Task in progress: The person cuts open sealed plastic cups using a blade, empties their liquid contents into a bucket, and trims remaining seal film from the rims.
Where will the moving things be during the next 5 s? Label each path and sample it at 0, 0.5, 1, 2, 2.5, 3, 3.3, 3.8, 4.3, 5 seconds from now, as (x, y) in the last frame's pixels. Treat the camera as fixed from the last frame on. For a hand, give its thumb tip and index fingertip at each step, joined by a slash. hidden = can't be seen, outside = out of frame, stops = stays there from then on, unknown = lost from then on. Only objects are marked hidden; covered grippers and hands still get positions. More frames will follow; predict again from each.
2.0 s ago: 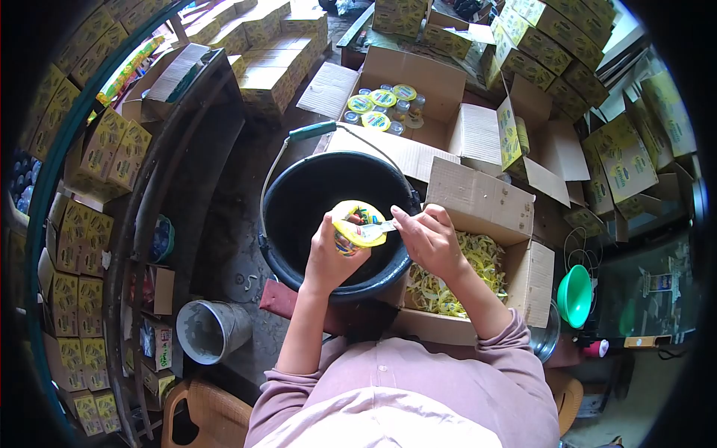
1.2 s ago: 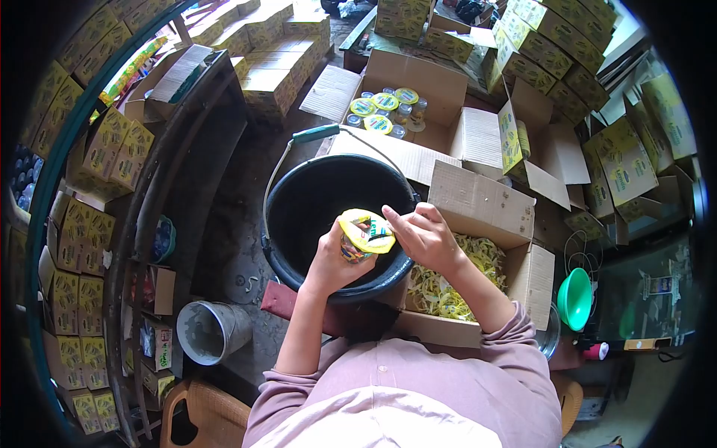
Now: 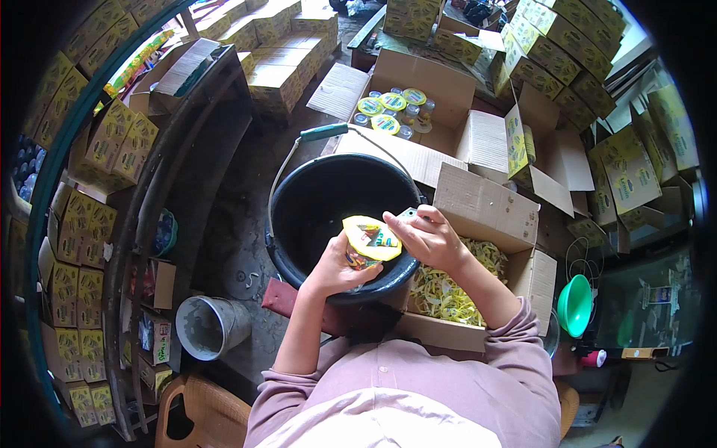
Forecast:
clear plastic cup with yellow rim: (369, 243) (353, 226) (357, 228) (363, 232) (371, 241) (367, 241) (360, 219) (366, 232) (366, 262) (365, 282)
metal blade with blue handle: (403, 218) (392, 207) (395, 209) (396, 209) (398, 207) (390, 201) (394, 197) (393, 204) (390, 206) (387, 231)
yellow printed seal film: (373, 237) (354, 223) (359, 224) (364, 229) (375, 234) (369, 234) (364, 212) (367, 230) (374, 250) (380, 272)
left hand: (381, 268)/(376, 233) (380, 244)/(349, 207) (377, 241)/(354, 210) (377, 254)/(362, 216) (381, 267)/(384, 225) (372, 264)/(373, 213) (370, 242)/(358, 202) (377, 258)/(374, 224) (367, 291)/(389, 253) (343, 300)/(396, 290)
right hand: (400, 233)/(383, 213) (387, 215)/(371, 194) (395, 217)/(374, 198) (398, 215)/(375, 201) (397, 223)/(381, 206) (388, 214)/(371, 198) (394, 206)/(377, 183) (391, 216)/(373, 198) (387, 227)/(379, 213) (390, 252)/(383, 237)

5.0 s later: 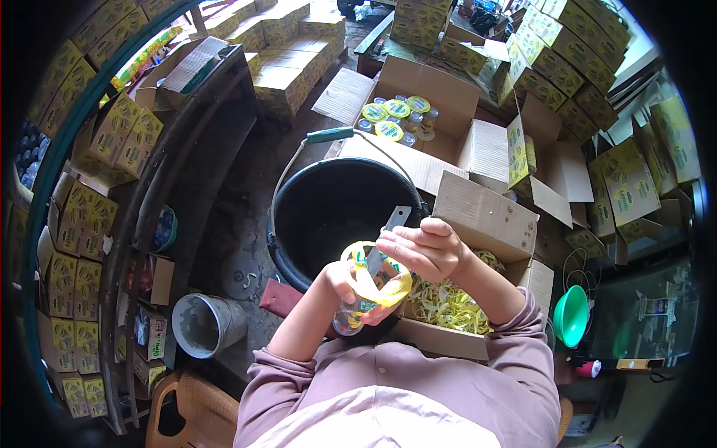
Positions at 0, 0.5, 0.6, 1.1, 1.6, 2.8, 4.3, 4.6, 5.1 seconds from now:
clear plastic cup with yellow rim: (365, 284) (360, 293) (360, 291) (377, 240) (384, 243) (382, 273) (350, 228) stops
metal blade with blue handle: (388, 235) (383, 241) (385, 240) (407, 209) (411, 219) (420, 223) (408, 225) (404, 234) (387, 234)
yellow printed seal film: (380, 276) (378, 279) (378, 277) (389, 229) (394, 238) (409, 229) hidden hidden hidden
left hand: (343, 301)/(395, 293) (340, 272)/(376, 304) (353, 265)/(380, 303) (397, 270)/(386, 215) (402, 262)/(388, 220) (390, 297)/(405, 263) (377, 241)/(336, 203) (379, 242)/(338, 209) (380, 245)/(335, 211)
right hand: (390, 256)/(384, 241) (385, 261)/(382, 253) (386, 261)/(388, 254) (408, 222)/(404, 220) (412, 228)/(401, 215) (435, 221)/(434, 230) (403, 234)/(409, 226) (399, 240)/(404, 232) (386, 240)/(389, 230)

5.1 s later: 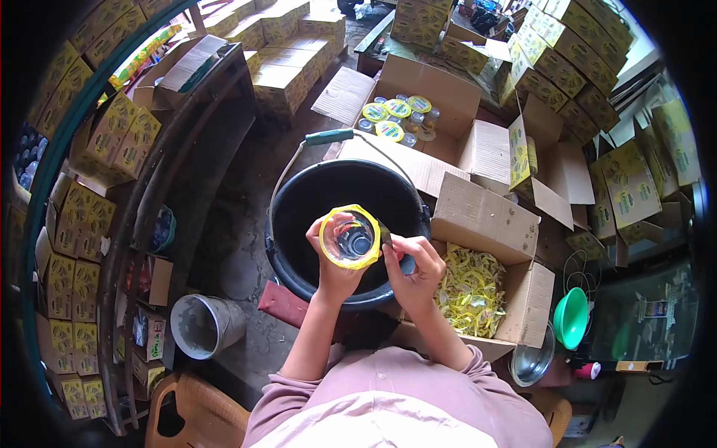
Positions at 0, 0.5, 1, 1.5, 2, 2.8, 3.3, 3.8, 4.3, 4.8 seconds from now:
clear plastic cup with yellow rim: (351, 237) (352, 238) (357, 242) (359, 243) (363, 245) (365, 247) (367, 247) (368, 248) (374, 252) (378, 254)
metal blade with blue handle: (389, 240) (387, 238) (387, 230) (394, 236) (395, 235) (397, 233) (399, 236) (402, 240) (400, 238) (405, 239)
left hand: (381, 250)/(335, 215) (382, 251)/(341, 216) (386, 259)/(343, 222) (388, 262)/(345, 222) (389, 262)/(348, 224) (390, 265)/(354, 224) (390, 265)/(357, 224) (390, 268)/(359, 223) (390, 273)/(366, 226) (393, 277)/(373, 229)
right hand: (388, 246)/(390, 236) (384, 243)/(387, 234) (387, 238)/(389, 227) (394, 242)/(396, 234) (395, 243)/(396, 233) (395, 241)/(397, 233) (401, 242)/(401, 235) (402, 246)/(404, 239) (404, 244)/(401, 235) (408, 245)/(407, 235)

